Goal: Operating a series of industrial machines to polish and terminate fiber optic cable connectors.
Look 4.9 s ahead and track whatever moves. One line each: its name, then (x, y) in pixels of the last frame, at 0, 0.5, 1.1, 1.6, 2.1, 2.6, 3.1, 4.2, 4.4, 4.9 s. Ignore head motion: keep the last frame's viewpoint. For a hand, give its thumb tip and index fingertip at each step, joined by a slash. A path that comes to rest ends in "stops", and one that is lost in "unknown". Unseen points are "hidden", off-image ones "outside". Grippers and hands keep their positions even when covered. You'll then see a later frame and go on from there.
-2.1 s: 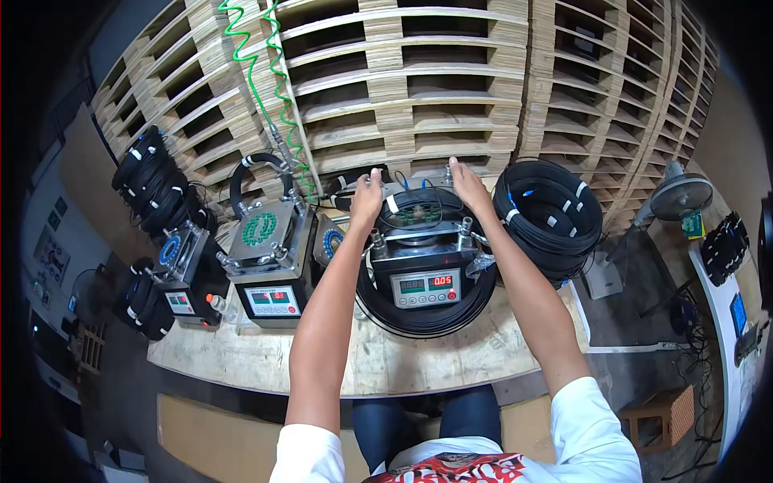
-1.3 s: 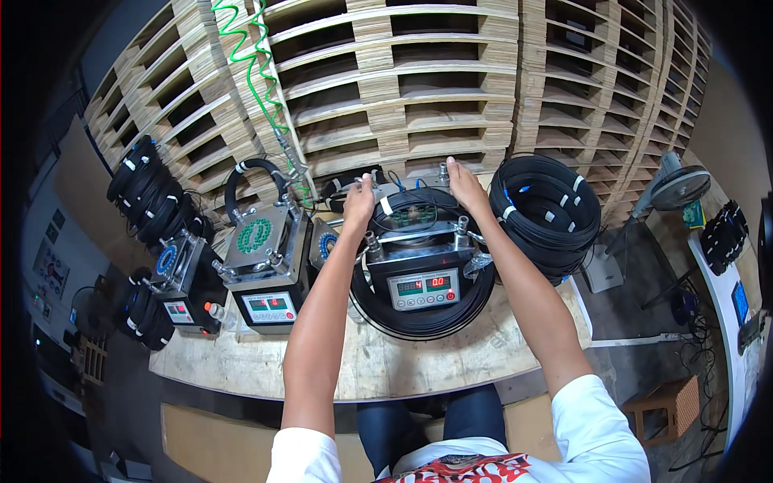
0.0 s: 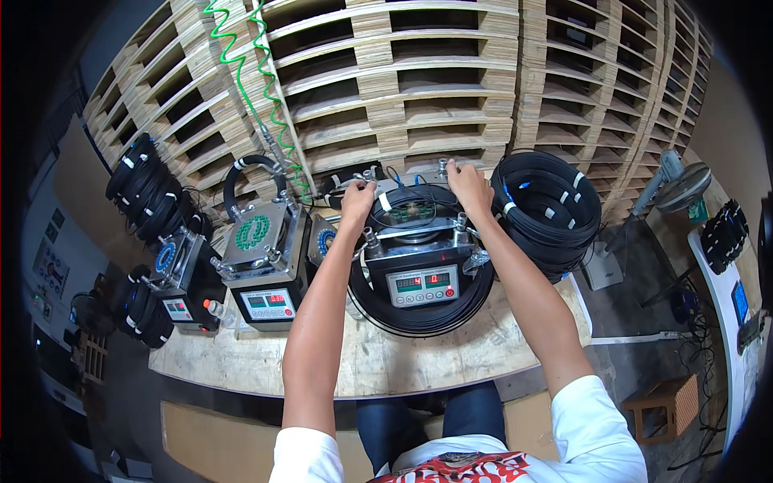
right hand: (449, 161)/(457, 175) (447, 162)/(454, 165) (435, 161)/(447, 156) (441, 162)/(446, 156) (443, 162)/(450, 166) (441, 162)/(447, 160) (445, 161)/(450, 158) (443, 168)/(451, 167) (448, 166)/(450, 164) (444, 164)/(450, 159)

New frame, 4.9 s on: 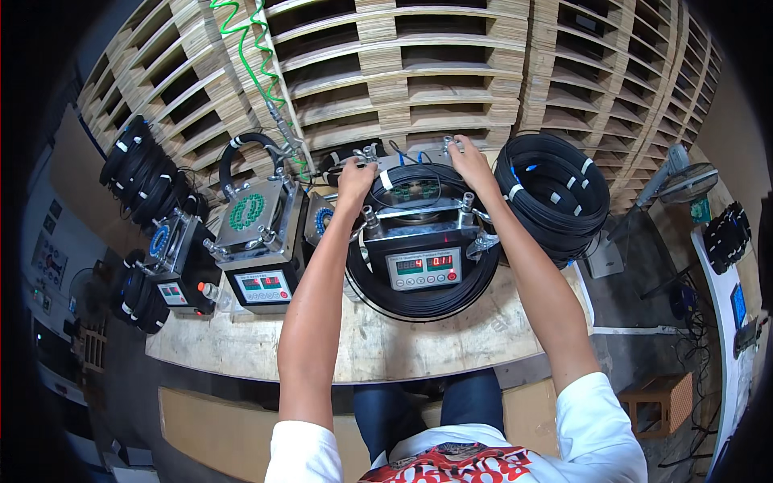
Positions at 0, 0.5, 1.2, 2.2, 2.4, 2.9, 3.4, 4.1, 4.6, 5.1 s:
left hand: (374, 162)/(357, 159) (373, 163)/(358, 160) (371, 162)/(358, 159) (377, 163)/(362, 157) (377, 162)/(361, 156) (379, 164)/(362, 151) (376, 161)/(357, 151) (362, 149)/(337, 142) (359, 146)/(355, 145) (371, 145)/(368, 145)
right hand: (450, 142)/(456, 138) (448, 146)/(453, 138) (451, 147)/(455, 138) (451, 144)/(456, 135) (451, 145)/(457, 136) (450, 148)/(451, 136) (452, 145)/(457, 132) (451, 141)/(456, 127) (450, 136)/(456, 123) (455, 135)/(455, 120)

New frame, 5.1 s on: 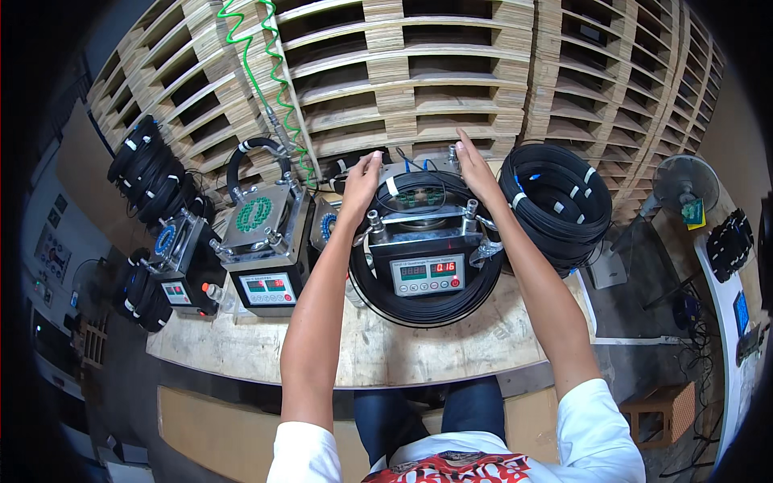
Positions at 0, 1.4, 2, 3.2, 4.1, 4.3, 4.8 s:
left hand: (377, 152)/(374, 152) (370, 152)/(369, 156) (369, 151)/(377, 158) (358, 147)/(372, 156) (369, 149)/(366, 153) stops

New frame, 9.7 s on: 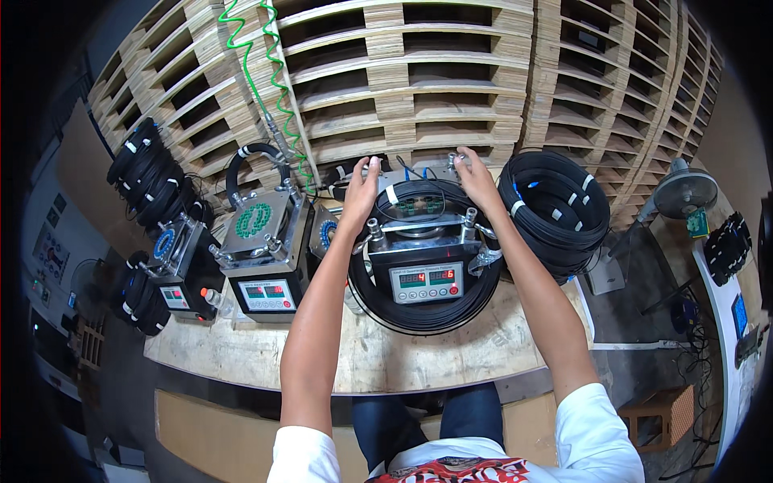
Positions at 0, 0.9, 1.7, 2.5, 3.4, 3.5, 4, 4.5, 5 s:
left hand: (375, 159)/(365, 158) (380, 160)/(361, 160) (384, 161)/(356, 158) (383, 162)/(359, 157) (385, 163)/(365, 159) (384, 163)/(366, 158) (386, 166)/(362, 156) stops

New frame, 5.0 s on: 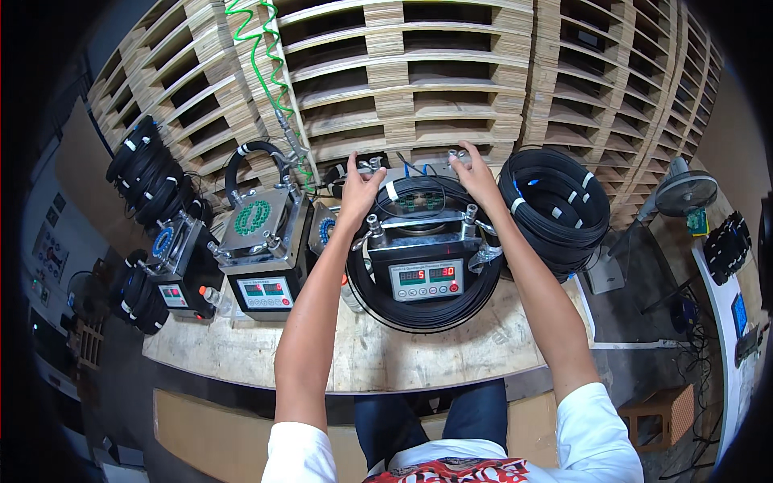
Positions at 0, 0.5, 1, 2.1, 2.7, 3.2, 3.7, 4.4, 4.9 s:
metal clamp lever: (366, 169) (363, 167) (359, 171) (364, 171) (375, 170) (386, 165) (363, 175) stops
metal clamp lever: (461, 155) (465, 159) (456, 161) (444, 162) stops
left hand: (384, 171)/(353, 154) (377, 161)/(357, 152) (373, 168)/(353, 155) (369, 172)/(342, 162) (374, 158)/(372, 162) (366, 149)/(391, 162) (351, 183)/(357, 186) (374, 238)/(364, 226) (384, 246)/(358, 213)
right hand: (450, 159)/(459, 144) (466, 145)/(465, 161) (458, 146)/(453, 149) (448, 148)/(446, 143) (464, 171)/(458, 173) (458, 172)/(451, 171) (461, 171)/(454, 171) (459, 170)/(456, 170) (494, 206)/(505, 197)

